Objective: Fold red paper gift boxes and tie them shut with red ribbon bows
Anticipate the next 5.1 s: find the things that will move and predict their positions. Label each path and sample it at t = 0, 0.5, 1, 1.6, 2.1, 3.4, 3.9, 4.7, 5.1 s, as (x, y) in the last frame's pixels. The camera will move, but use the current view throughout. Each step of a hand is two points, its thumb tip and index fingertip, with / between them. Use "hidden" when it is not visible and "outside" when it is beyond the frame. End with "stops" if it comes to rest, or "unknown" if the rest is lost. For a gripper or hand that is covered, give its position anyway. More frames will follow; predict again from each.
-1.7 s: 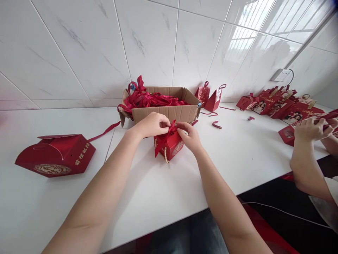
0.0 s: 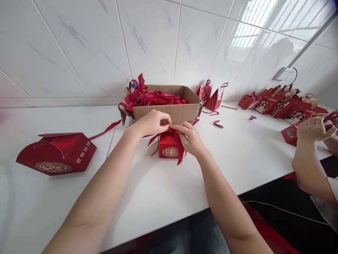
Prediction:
right hand: (181, 131)/(168, 128) (183, 135)/(167, 137) (184, 136)/(167, 138) (184, 136)/(167, 138) (183, 135)/(167, 137) (183, 133)/(171, 133) (185, 134)/(173, 133) stops

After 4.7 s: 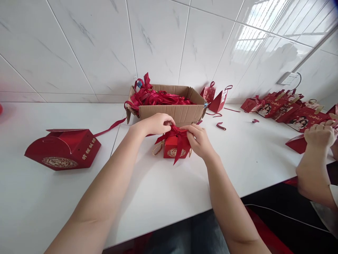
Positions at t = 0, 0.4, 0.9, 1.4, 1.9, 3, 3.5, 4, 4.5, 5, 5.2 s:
left hand: (171, 127)/(174, 127) (178, 126)/(172, 128) (178, 126)/(172, 130) (178, 127)/(172, 129) (177, 126)/(171, 128) (178, 125)/(174, 127) (178, 124)/(173, 127) (178, 125)/(173, 128) (171, 127)/(165, 129) (171, 134)/(170, 130) (170, 131)/(169, 129)
right hand: (189, 132)/(179, 131) (183, 135)/(179, 133) (183, 136)/(178, 132) (184, 137)/(175, 136) (184, 138)/(172, 133) (187, 137)/(176, 134) (186, 138)/(175, 138) (186, 138)/(174, 139) (198, 123)/(194, 125) (191, 123)/(190, 129) (198, 122)/(194, 126)

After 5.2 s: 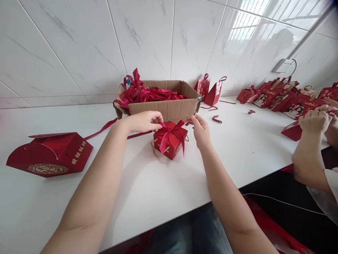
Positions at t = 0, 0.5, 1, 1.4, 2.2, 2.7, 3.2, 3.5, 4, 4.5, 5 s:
left hand: (163, 129)/(161, 127) (165, 125)/(156, 129) (166, 130)/(164, 129) (169, 127)/(163, 130) (167, 128)/(165, 129) (166, 127)/(165, 129) (166, 128)/(165, 126) (165, 120)/(162, 126) (171, 124)/(163, 127) (168, 123)/(159, 126) (167, 124)/(159, 126)
right hand: (191, 117)/(188, 121) (181, 121)/(180, 125) (184, 119)/(184, 127) (175, 124)/(176, 127) (171, 130)/(176, 132) (171, 130)/(176, 132) (187, 119)/(184, 121) (187, 128)/(183, 124) (178, 132)/(177, 126) (175, 133)/(168, 131) (174, 134)/(164, 134)

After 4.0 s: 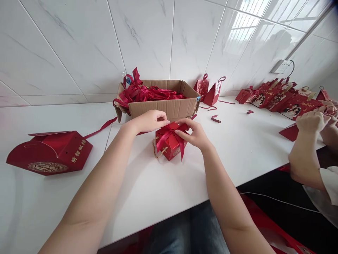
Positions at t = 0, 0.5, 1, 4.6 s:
red paper gift box with cord handles: (171, 143) (169, 144) (167, 144) (234, 112)
red satin ribbon: (171, 131) (165, 129) (163, 131) (238, 104)
left hand: (170, 123)/(162, 126) (167, 122)/(158, 125) (166, 123)/(158, 125) (76, 162)/outside
right hand: (177, 131)/(176, 126) (174, 131)/(168, 130) (173, 133)/(163, 133) (218, 134)/(235, 125)

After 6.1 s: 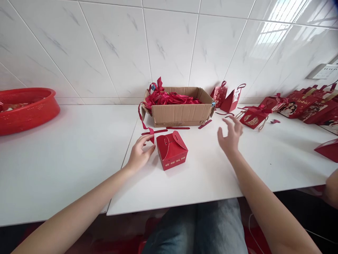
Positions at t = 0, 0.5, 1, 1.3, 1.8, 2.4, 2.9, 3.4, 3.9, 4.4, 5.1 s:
red paper gift box: (172, 150) (170, 151) (170, 150) (172, 150) (171, 149) (176, 134) (176, 135) (176, 135) (176, 135) (176, 135) (176, 138)
red satin ribbon: (144, 125) (147, 122) (150, 128) (185, 114) (233, 136) (213, 134) (211, 132) stops
left hand: (154, 144)/(154, 135) (142, 158)/(156, 140) (133, 159)/(157, 156) (141, 144)/(151, 142) (168, 165)/(157, 136) (174, 141)/(168, 122) (172, 142)/(171, 123) (172, 142)/(171, 123) (172, 142)/(171, 123) (172, 142)/(172, 123) (171, 146)/(174, 124)
right hand: (221, 129)/(222, 121) (170, 161)/(166, 155) (170, 162)/(162, 158) (227, 125)/(219, 116) (280, 132)/(281, 130) (194, 121)/(192, 121) (188, 121)/(188, 117) (190, 121)/(189, 118) (188, 120)/(188, 117) (183, 126)/(182, 121) (185, 129)/(180, 125)

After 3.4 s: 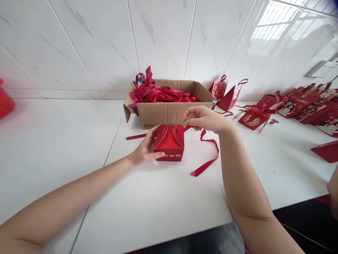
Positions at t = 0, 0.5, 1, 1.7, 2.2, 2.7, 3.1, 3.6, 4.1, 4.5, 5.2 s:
red paper gift box: (170, 143) (169, 143) (169, 144) (170, 150) (170, 151) (171, 151) (172, 151) (170, 154) (170, 156) (170, 156) (174, 154)
red satin ribbon: (214, 142) (213, 142) (210, 142) (213, 143) (210, 141) (192, 144) (189, 143) (189, 147) (187, 148) (188, 148) (181, 142)
left hand: (165, 154)/(163, 126) (165, 154)/(163, 127) (164, 154)/(164, 127) (163, 159)/(166, 129) (162, 162)/(167, 130) (162, 163)/(165, 129) (165, 146)/(160, 136) (156, 131)/(155, 132) (158, 133)/(156, 128) (158, 129)/(158, 135) (125, 83)/(125, 92)
right hand: (188, 126)/(186, 122) (185, 124)/(185, 121) (178, 133)/(177, 125) (181, 138)/(175, 131) (185, 139)/(183, 134) (241, 108)/(229, 101) outside (168, 130)/(167, 136) (165, 130)/(161, 134) (163, 131)/(161, 137) (170, 128)/(161, 125)

